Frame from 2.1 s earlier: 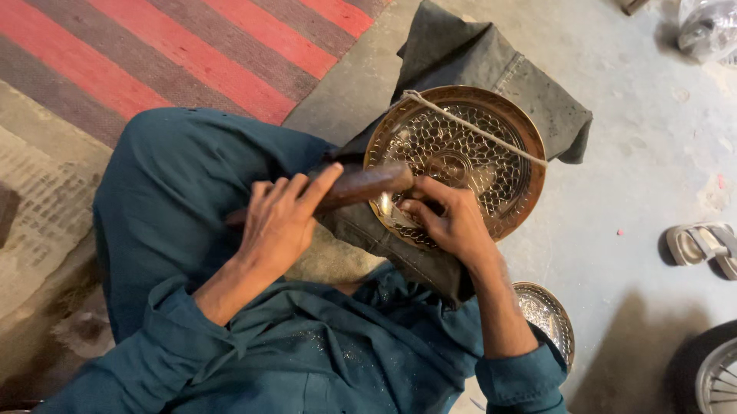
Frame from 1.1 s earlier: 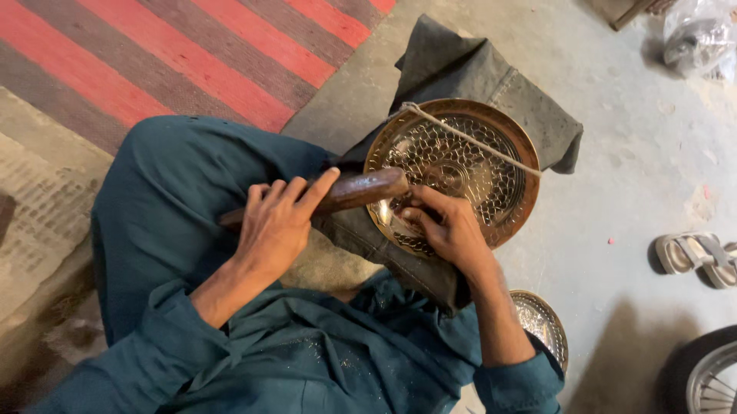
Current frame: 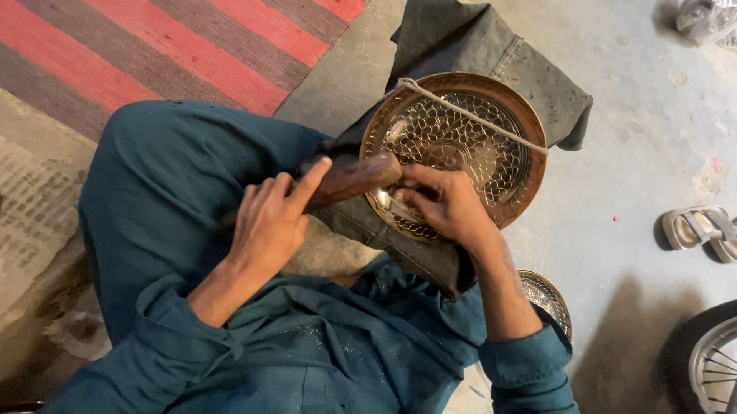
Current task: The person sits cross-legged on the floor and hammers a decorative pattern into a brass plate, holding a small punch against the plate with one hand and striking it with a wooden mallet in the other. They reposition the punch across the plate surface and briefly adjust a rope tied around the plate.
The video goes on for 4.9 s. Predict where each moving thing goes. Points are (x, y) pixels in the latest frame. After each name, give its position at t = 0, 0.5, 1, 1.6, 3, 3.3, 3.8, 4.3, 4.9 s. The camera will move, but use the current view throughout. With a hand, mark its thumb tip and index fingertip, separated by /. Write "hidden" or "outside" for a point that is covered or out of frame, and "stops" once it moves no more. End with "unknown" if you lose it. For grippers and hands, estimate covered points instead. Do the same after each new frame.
wooden mallet stick: (320, 191) (318, 185) (332, 198) (328, 192) (322, 191) (330, 176) (328, 187) (332, 212) (325, 206)
small metal punch: (397, 185) (406, 183) (410, 184) (410, 188) (411, 185) (411, 185) (413, 188) (400, 185) (402, 194)
left hand: (301, 216)/(323, 161) (315, 220)/(309, 155) (320, 232)/(326, 168) (305, 213)/(334, 161) (301, 206)/(331, 160) (314, 206)/(324, 147) (317, 210)/(339, 157) (324, 249)/(321, 185) (308, 230)/(325, 178)
right hand: (399, 196)/(399, 178) (410, 200)/(408, 179) (408, 201)/(410, 177) (405, 199)/(411, 177) (409, 201)/(410, 175) (410, 201)/(411, 177) (414, 200)/(411, 177) (407, 199)/(399, 177) (405, 202)/(394, 185)

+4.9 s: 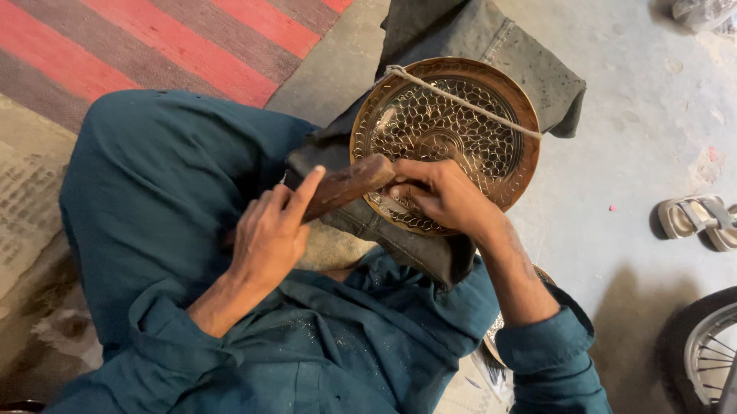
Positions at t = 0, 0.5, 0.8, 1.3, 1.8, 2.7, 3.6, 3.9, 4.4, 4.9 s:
wooden mallet stick: (317, 199) (312, 190) (326, 195) (323, 189) (323, 185) (318, 188) (309, 253) (314, 223) (342, 177) (336, 178)
small metal punch: (394, 185) (391, 178) (402, 176) (400, 179) (401, 178) (404, 176) (429, 182) (422, 179) stops
left hand: (300, 223)/(316, 170) (293, 222)/(307, 160) (323, 232)/(318, 164) (318, 228)/(306, 160) (309, 224)/(314, 159) (300, 221)/(315, 159) (301, 289)/(301, 231) (310, 265)/(306, 200) (322, 216)/(333, 144) (319, 214)/(330, 142)
right hand: (397, 193)/(386, 176) (397, 191)/(390, 173) (404, 194)/(403, 172) (404, 196)/(399, 174) (403, 195)/(399, 177) (407, 189)/(403, 171) (427, 193)/(428, 171) (421, 192)/(419, 175) stops

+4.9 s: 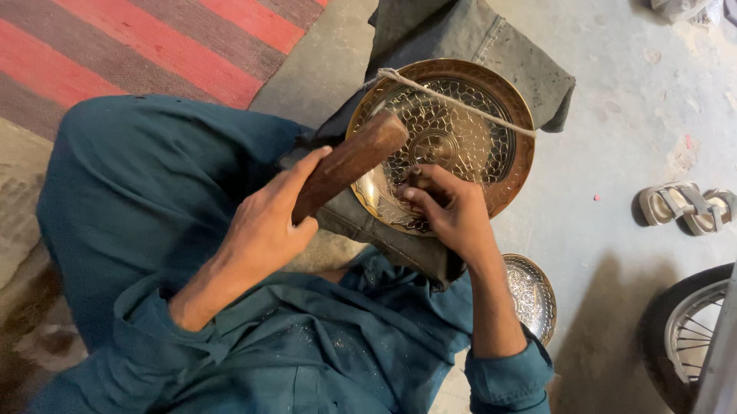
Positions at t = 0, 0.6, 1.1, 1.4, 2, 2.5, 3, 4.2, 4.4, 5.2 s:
wooden mallet stick: (328, 181) (327, 195) (314, 190) (326, 194) (322, 188) (325, 190) (329, 176) (324, 169) (325, 166) (278, 275)
small metal punch: (413, 177) (412, 188) (410, 178) (409, 180) (400, 184) (408, 179) (410, 178) (409, 179) (408, 178) (514, 224)
brass plate with honeycomb pattern: (439, 146) (439, 146) (439, 146) (439, 146) (439, 146) (439, 146) (439, 146) (439, 146) (439, 146) (426, 156)
left hand: (313, 217)/(322, 145) (306, 224)/(336, 162) (302, 228)/(306, 156) (309, 232)/(317, 163) (310, 221)/(310, 154) (306, 227)/(316, 157) (307, 207)/(322, 141) (311, 202)/(313, 136) (311, 200)/(312, 134) (298, 215)/(293, 176)
right hand: (410, 192)/(412, 173) (405, 195)/(405, 176) (409, 193)/(407, 176) (407, 197)/(407, 175) (401, 198)/(400, 177) (405, 193)/(409, 171) (408, 192)/(411, 173) (409, 193)/(412, 171) (407, 194)/(409, 174) (508, 217)/(513, 215)

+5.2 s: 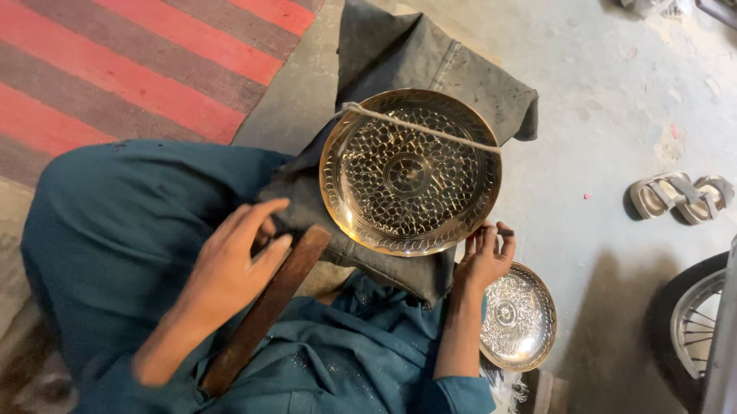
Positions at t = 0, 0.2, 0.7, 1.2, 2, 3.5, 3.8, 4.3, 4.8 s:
wooden mallet stick: (267, 310) (267, 310) (267, 310) (267, 310) (267, 310) (262, 255) (290, 249) (306, 223) (298, 192)
small metal punch: (503, 232) (486, 227) (489, 229) (492, 230) hidden (405, 198) (399, 195) stops
knotted rope: (420, 129) (420, 129) (420, 129) (420, 129) (439, 124) (433, 127) stops
left hand: (283, 245)/(277, 207) (318, 202)/(311, 184) (331, 127)/(330, 118) (336, 143)/(334, 130) (414, 81)/(383, 89) (277, 307)/(272, 265) (288, 284)/(290, 224) (287, 258)/(300, 199) (288, 208)/(315, 156)
right hand: (496, 226)/(501, 223) (475, 220)/(481, 213) (449, 216)/(462, 203) (480, 222)/(487, 217) (512, 126)/(501, 162) (396, 210)/(406, 190) (394, 204)/(397, 188) stops

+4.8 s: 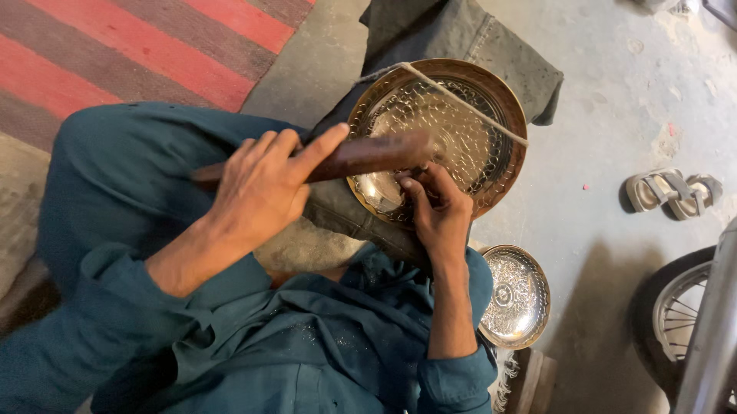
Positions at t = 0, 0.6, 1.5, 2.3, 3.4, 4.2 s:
wooden mallet stick: (322, 161) (319, 159) (319, 158) (318, 153) (336, 143) (318, 150)
left hand: (305, 179)/(338, 125) (307, 165)/(347, 123) (300, 163)/(344, 121) (306, 160)/(344, 117) (309, 181)/(326, 108) (291, 173)/(326, 117)

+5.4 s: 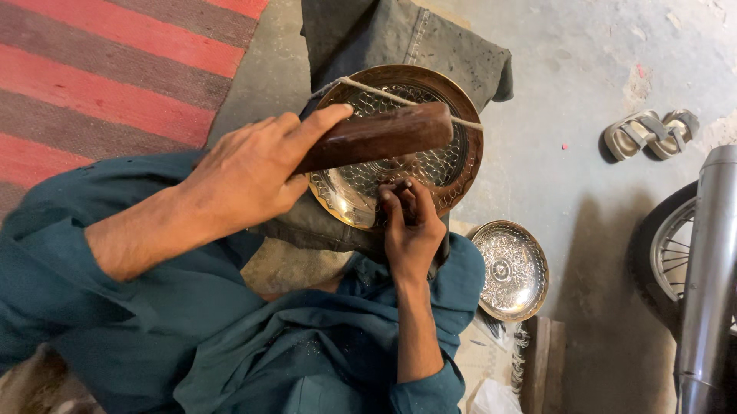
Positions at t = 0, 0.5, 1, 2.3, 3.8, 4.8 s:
wooden mallet stick: (340, 146) (291, 147) (316, 151) (294, 151) (293, 184) (260, 303)
small metal punch: (401, 187) (398, 189) (401, 188) (401, 189) (445, 185) (512, 131)
left hand: (298, 172)/(342, 108) (294, 149)/(351, 119) (295, 150)/(347, 123) (287, 151)/(334, 118) (264, 220)/(281, 157) (322, 129)/(327, 107)
right hand: (389, 194)/(401, 178) (387, 191)/(399, 184) (387, 193)/(399, 183) (391, 194)/(398, 173) (435, 185)/(442, 171) (490, 132)/(497, 112)

